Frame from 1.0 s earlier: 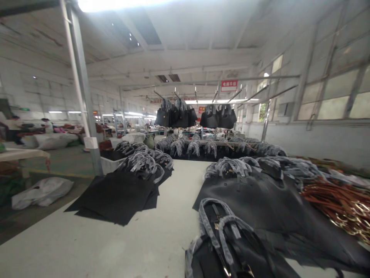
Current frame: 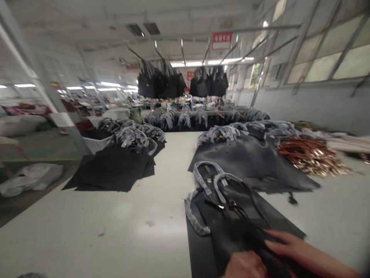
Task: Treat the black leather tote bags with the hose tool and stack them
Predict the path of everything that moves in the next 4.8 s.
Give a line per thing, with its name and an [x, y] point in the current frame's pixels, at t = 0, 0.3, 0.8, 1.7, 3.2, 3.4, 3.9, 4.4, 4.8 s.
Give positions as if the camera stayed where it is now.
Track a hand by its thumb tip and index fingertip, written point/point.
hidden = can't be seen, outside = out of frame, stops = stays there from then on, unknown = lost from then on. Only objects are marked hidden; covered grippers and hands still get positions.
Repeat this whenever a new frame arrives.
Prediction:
black hose tool with flat nozzle: [272, 249] [287, 236] [289, 260] [273, 258] [264, 251] [263, 248] [271, 245] [259, 245] [257, 245]
black leather tote bag with wrapped handle: [262, 248] [267, 270] outside outside outside outside outside outside outside
right hand: [262, 237]/[255, 230] [267, 217]/[264, 211] [268, 239]/[263, 235] [248, 237]/[245, 234] [236, 235]/[237, 239] [235, 234]/[236, 238] [248, 227]/[246, 216] [236, 232]/[236, 235] [234, 231]/[237, 236]

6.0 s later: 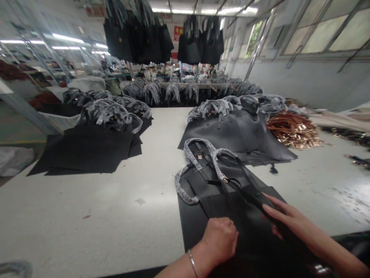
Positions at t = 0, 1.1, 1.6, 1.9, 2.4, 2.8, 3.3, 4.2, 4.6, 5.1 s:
black hose tool with flat nozzle: [277, 225] [268, 226] [283, 239] [283, 240] [277, 237] [280, 235] [271, 242] [271, 242] [268, 239] [295, 241]
black leather tote bag with wrapped handle: [251, 230] [261, 230] [262, 244] [263, 246] [259, 245] [256, 236] [264, 254] [268, 262] [266, 262] [245, 237]
left hand: [237, 233]/[234, 234] [253, 191]/[247, 181] [249, 207]/[243, 198] [246, 210]/[245, 202] [241, 209]/[239, 202] [224, 200]/[227, 204] [234, 205]/[232, 214] [232, 207]/[229, 217] [229, 202]/[225, 215] [207, 184]/[205, 190]
right hand: [260, 205]/[258, 194] [263, 220]/[258, 204] [281, 235]/[263, 212] [274, 228]/[259, 210] [268, 222]/[256, 207] [272, 224]/[262, 208] [264, 229]/[250, 212] [265, 237]/[247, 213] [263, 234]/[249, 213] [291, 237]/[278, 216]

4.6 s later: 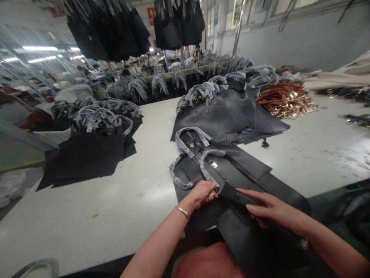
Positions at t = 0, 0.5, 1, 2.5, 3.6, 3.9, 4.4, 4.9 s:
black hose tool with flat nozzle: [253, 207] [278, 204] [274, 204] hidden [244, 174] [241, 182] [233, 177] [217, 185]
black leather tote bag with wrapped handle: [254, 225] [236, 209] [226, 199] [232, 209] [228, 204] [227, 209] stops
left hand: [220, 181]/[218, 193] [199, 168]/[198, 174] [209, 162]/[209, 156] [193, 164]/[198, 161] [226, 202]/[225, 189] [225, 203]/[224, 191] [225, 203]/[224, 197] [225, 203]/[225, 199]
right hand: [247, 203]/[238, 188] [272, 201]/[265, 185] [274, 205]/[267, 190] unknown

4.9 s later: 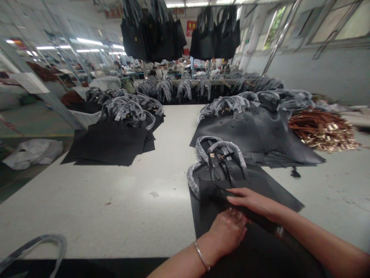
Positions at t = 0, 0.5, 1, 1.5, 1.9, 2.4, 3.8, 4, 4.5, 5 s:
black hose tool with flat nozzle: [244, 208] [269, 207] [266, 205] [331, 227] outside outside [319, 230] [304, 216] [283, 198] [294, 196]
black leather tote bag with wrapped handle: [249, 236] [249, 235] [251, 237] [252, 232] [249, 239] [164, 212] [154, 198] stops
black leather tote bag with wrapped handle: [294, 198] [294, 198] [294, 198] [294, 198] [294, 198] [294, 198] [283, 245] [278, 234] [273, 230] [270, 224]
left hand: [248, 231]/[247, 224] [244, 227]/[246, 224] [243, 223]/[247, 223] [227, 198]/[222, 184] [220, 185]/[216, 176] [157, 164]/[155, 160] [267, 267]/[273, 246] [256, 242]/[260, 223] [259, 242]/[258, 221] [244, 225]/[244, 211]
right hand: [226, 198]/[222, 196] [249, 189]/[246, 189] [243, 191]/[242, 194] [317, 211]/[309, 201] outside outside [300, 217]/[288, 209] [286, 205]/[283, 206] [271, 191]/[270, 191] [280, 185]/[281, 189]

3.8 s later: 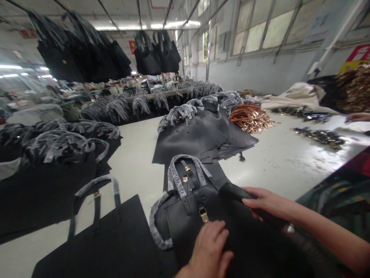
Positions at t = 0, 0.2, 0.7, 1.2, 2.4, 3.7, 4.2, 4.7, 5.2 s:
black hose tool with flat nozzle: [254, 205] [243, 198] [230, 187] [238, 182] [230, 192] [225, 214] [216, 212] [216, 206] [223, 203]
black leather tote bag with wrapped handle: [231, 236] [228, 228] [225, 225] [224, 219] [219, 223] [214, 230] [212, 231] stops
left hand: [233, 261]/[233, 236] [221, 240]/[221, 218] [222, 239]/[219, 217] [210, 228]/[209, 212] [197, 220]/[194, 203] [190, 207]/[196, 202] [187, 206]/[195, 204] [187, 205]/[196, 203] [188, 203]/[194, 206]
right hand: [240, 201]/[236, 196] [230, 195]/[231, 195] [220, 185]/[221, 185] [227, 176]/[230, 178] [219, 191]/[217, 184] [219, 220]/[216, 203] [210, 215]/[207, 198] [210, 213]/[208, 195] [217, 209]/[216, 191]

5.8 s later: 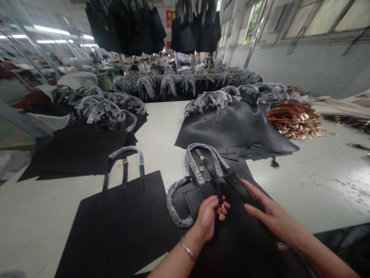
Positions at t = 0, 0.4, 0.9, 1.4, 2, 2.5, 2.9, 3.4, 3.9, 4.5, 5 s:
black hose tool with flat nozzle: [250, 201] [239, 202] [246, 212] [244, 219] [245, 221] [244, 221] [245, 224] [245, 223] [246, 226] [247, 221] [250, 221]
black leather tote bag with wrapped handle: [238, 229] [235, 231] [232, 234] [229, 234] [229, 233] [228, 233] [228, 233] [228, 234] [229, 236] [231, 237] [242, 237]
right hand: [245, 203]/[240, 181] [238, 203]/[234, 183] [239, 201]/[232, 193] [230, 190]/[229, 197] [231, 191]/[233, 199] [230, 192]/[230, 199] [229, 190]/[226, 194] [231, 193]/[228, 197] [230, 188]/[227, 192] [243, 231]/[238, 209] unknown

